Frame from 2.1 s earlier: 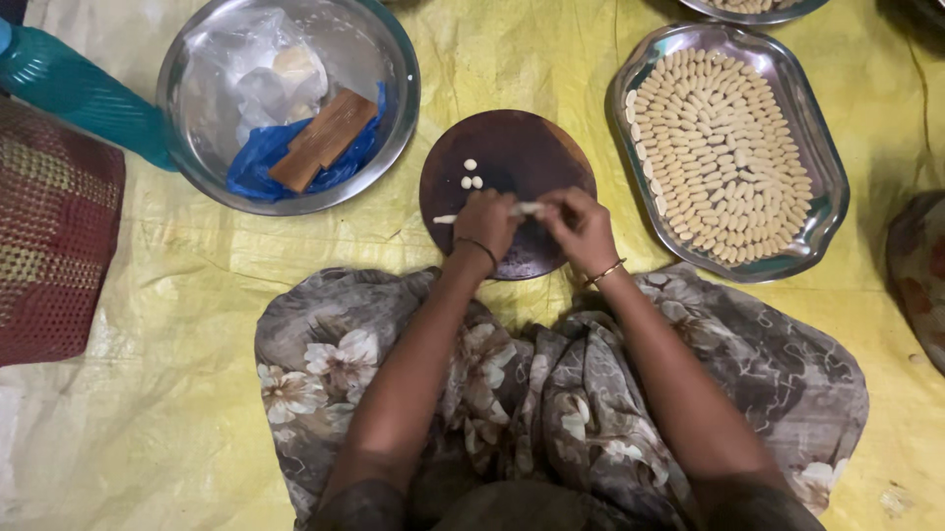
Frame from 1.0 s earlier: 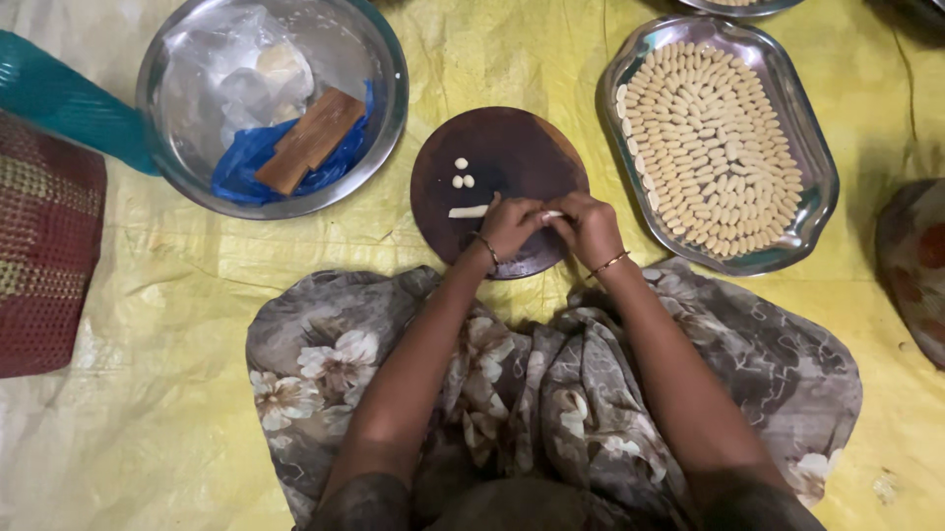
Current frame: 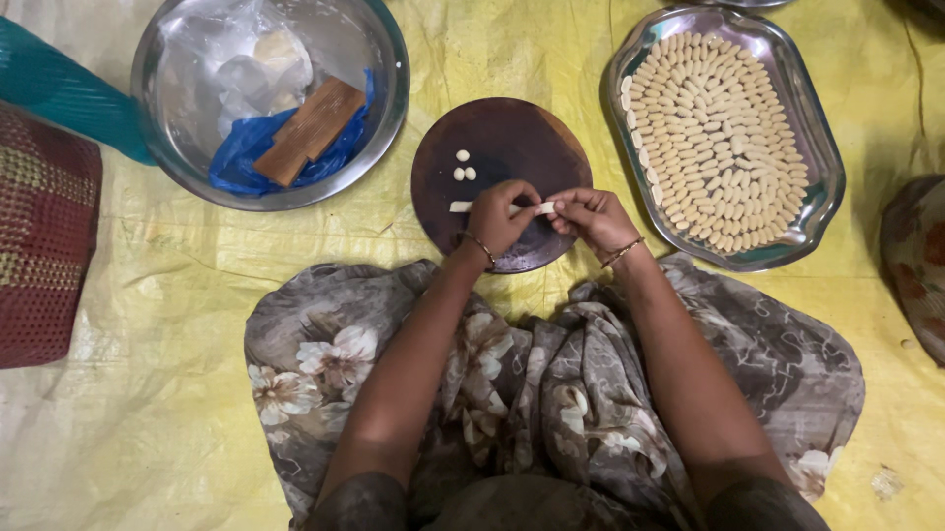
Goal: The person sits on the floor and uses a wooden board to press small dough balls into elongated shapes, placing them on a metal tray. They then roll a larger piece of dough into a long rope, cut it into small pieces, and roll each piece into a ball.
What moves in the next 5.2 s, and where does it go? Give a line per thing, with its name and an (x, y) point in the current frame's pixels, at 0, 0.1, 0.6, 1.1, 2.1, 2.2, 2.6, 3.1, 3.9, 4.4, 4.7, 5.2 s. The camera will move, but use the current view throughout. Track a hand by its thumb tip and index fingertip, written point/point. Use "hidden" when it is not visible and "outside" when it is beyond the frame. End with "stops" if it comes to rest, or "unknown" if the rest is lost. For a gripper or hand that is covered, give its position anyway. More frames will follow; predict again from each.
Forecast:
dough rope: (511, 208) (511, 209) (519, 208) (508, 207) (509, 206) (509, 207) (510, 212) (498, 217) (492, 202) stops
left hand: (537, 207)/(532, 201) (539, 208)/(535, 205) (518, 184)/(516, 185) (400, 195)/(381, 200) (540, 221)/(540, 202) (534, 220)/(530, 214) (529, 215)/(531, 210) (537, 235)/(537, 192) (499, 189)/(560, 169) (517, 213)/(551, 184) (533, 223)/(574, 198) (525, 219)/(560, 199)
right hand: (559, 205)/(550, 204) (561, 204)/(551, 203) (561, 202)/(552, 201) (560, 201)/(552, 200) (545, 208)/(542, 204) (543, 212)/(545, 206) (550, 227)/(546, 222) (574, 205)/(562, 192) (522, 191)/(565, 169) (473, 284)/(473, 221) (485, 260)/(480, 190) (475, 274)/(461, 203)

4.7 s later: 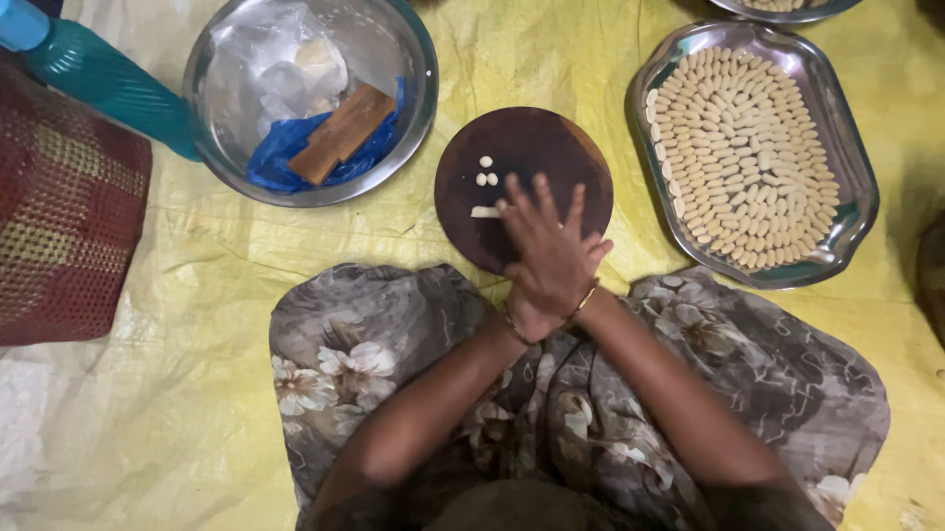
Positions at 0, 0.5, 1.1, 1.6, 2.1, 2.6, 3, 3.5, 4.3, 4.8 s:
dough rope: (495, 212) (495, 212) (495, 212) (495, 212) (518, 225) (517, 225) (522, 234) (501, 222) stops
small dough ball: hidden hidden hidden hidden hidden hidden hidden (571, 213) (535, 241) hidden
left hand: (550, 237)/(592, 215) (543, 233)/(578, 216) (485, 195)/(485, 189) (460, 163)/(474, 155) (550, 232)/(554, 208) (548, 236)/(543, 236) (550, 241)/(548, 234) (529, 220)/(549, 201) (518, 202)/(564, 204) (513, 215)/(570, 202)
right hand: (501, 272)/(500, 204) (491, 285)/(481, 216) (567, 214)/(571, 204) (554, 250)/(572, 218) (556, 240)/(560, 228) (551, 235)/(549, 225) (566, 252)/(565, 244) (581, 219)/(573, 207) (566, 210)/(565, 184) (516, 250)/(525, 193)

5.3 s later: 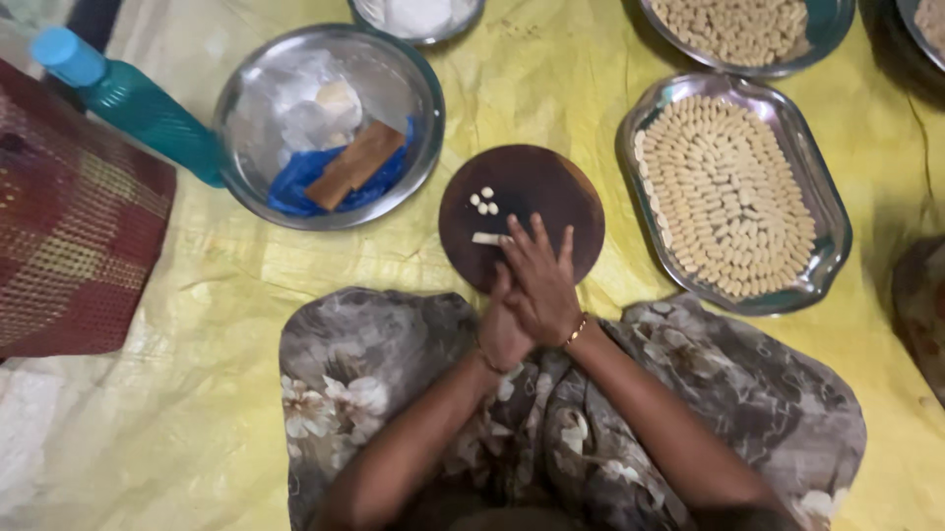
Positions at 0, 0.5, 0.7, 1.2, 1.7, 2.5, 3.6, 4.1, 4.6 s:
dough rope: (502, 240) (502, 240) (502, 240) (502, 240) (502, 240) (527, 248) (531, 252) (535, 251) (510, 247)
left hand: (494, 271)/(508, 221) (514, 265)/(562, 253) (503, 257)/(563, 249) (512, 251)/(526, 258) (478, 193)/(475, 189) (528, 228)/(534, 224) (538, 257)/(536, 263) (552, 258)/(550, 253) (535, 241)/(540, 222)
right hand: (501, 291)/(504, 235) (501, 286)/(504, 240) (507, 261)/(538, 229) (565, 244)/(573, 222) (558, 251)/(564, 234) (546, 272)/(548, 255) (545, 261)/(543, 247) (569, 266)/(570, 255) (584, 238)/(579, 226)

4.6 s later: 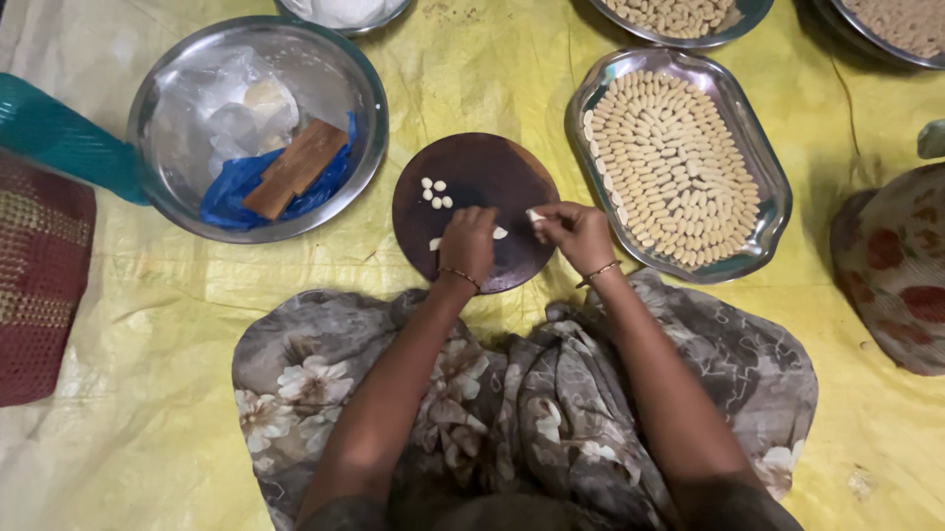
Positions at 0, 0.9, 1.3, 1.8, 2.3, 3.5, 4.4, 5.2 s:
dough rope: (468, 237) (488, 234) stops
small dough ball: (533, 215) hidden hidden hidden hidden hidden hidden (453, 256)
left hand: (493, 229)/(496, 210) (492, 272)/(490, 263) (511, 322)/(512, 319) (507, 339)/(502, 328) (498, 253)/(501, 240) (464, 230)/(520, 207) (468, 242)/(519, 215) (395, 216)/(463, 183)
right hand: (541, 222)/(535, 210) (545, 335)/(550, 333) (563, 356)/(569, 353) (552, 365)/(553, 361) (518, 339)/(520, 336) (434, 321)/(423, 246) (435, 325)/(416, 250) (480, 233)/(467, 205)

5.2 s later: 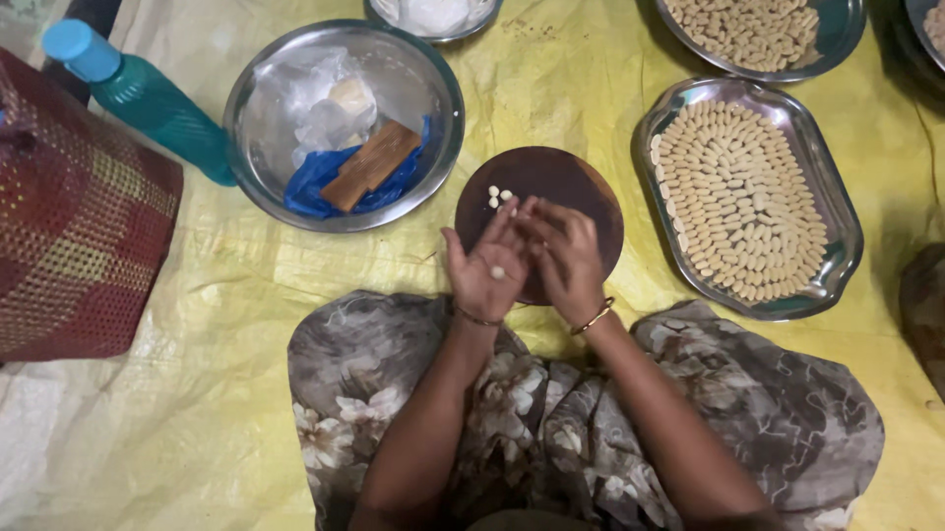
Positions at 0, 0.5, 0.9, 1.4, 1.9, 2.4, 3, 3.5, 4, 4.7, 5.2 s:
dough rope: (530, 250) (530, 250) (530, 250) (530, 250) (529, 251) (537, 263) (544, 268) (544, 266) (552, 263) (541, 241) (539, 235)
small dough ball: (498, 271) (505, 249) (520, 202) stops
small dough ball: hidden hidden hidden hidden hidden hidden hidden hidden hidden (597, 245) (546, 278)
left hand: (443, 226)/(514, 200) (432, 232)/(472, 212) (470, 229)/(478, 225) (474, 231)/(482, 228) (503, 240)/(506, 238) (560, 266)/(555, 255) (556, 269)/(559, 274) (550, 270)/(554, 277) (552, 272)/(551, 276) (545, 250)/(544, 227) (543, 244)/(565, 230)
right hand: (529, 253)/(519, 224) (515, 255)/(511, 241) (530, 210)/(524, 197) (530, 225)/(515, 192) (555, 259)/(558, 237) (559, 275)/(556, 262) (556, 277)/(555, 260) (558, 276)/(554, 258) (566, 276)/(564, 264) (603, 262)/(597, 250) (566, 272)/(562, 266)

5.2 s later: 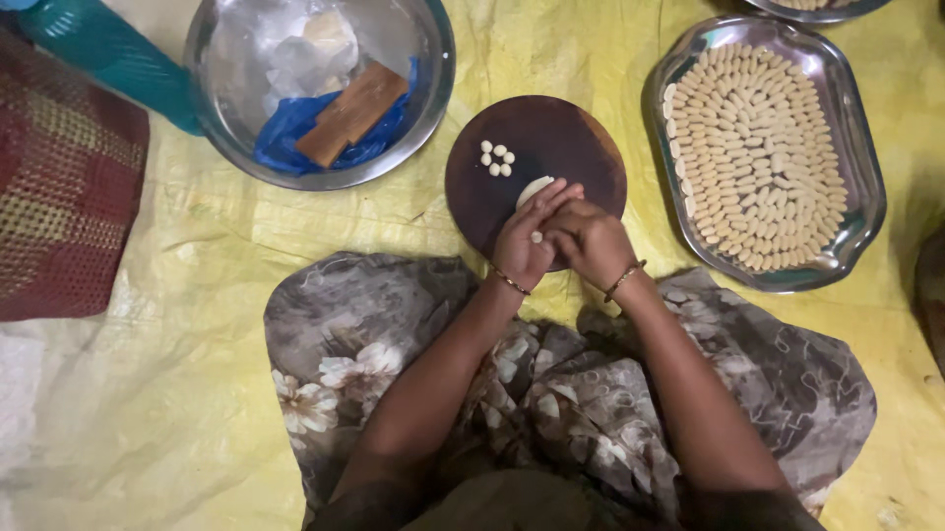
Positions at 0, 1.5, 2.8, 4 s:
small dough ball: (536, 236) hidden hidden (471, 154)
left hand: (535, 198)/(560, 181) (519, 217)/(575, 203) (520, 218)/(531, 210) (453, 170)/(453, 138)
right hand: (557, 231)/(554, 223) (493, 266)/(491, 204) (553, 200)/(559, 169) (554, 208)/(556, 188)

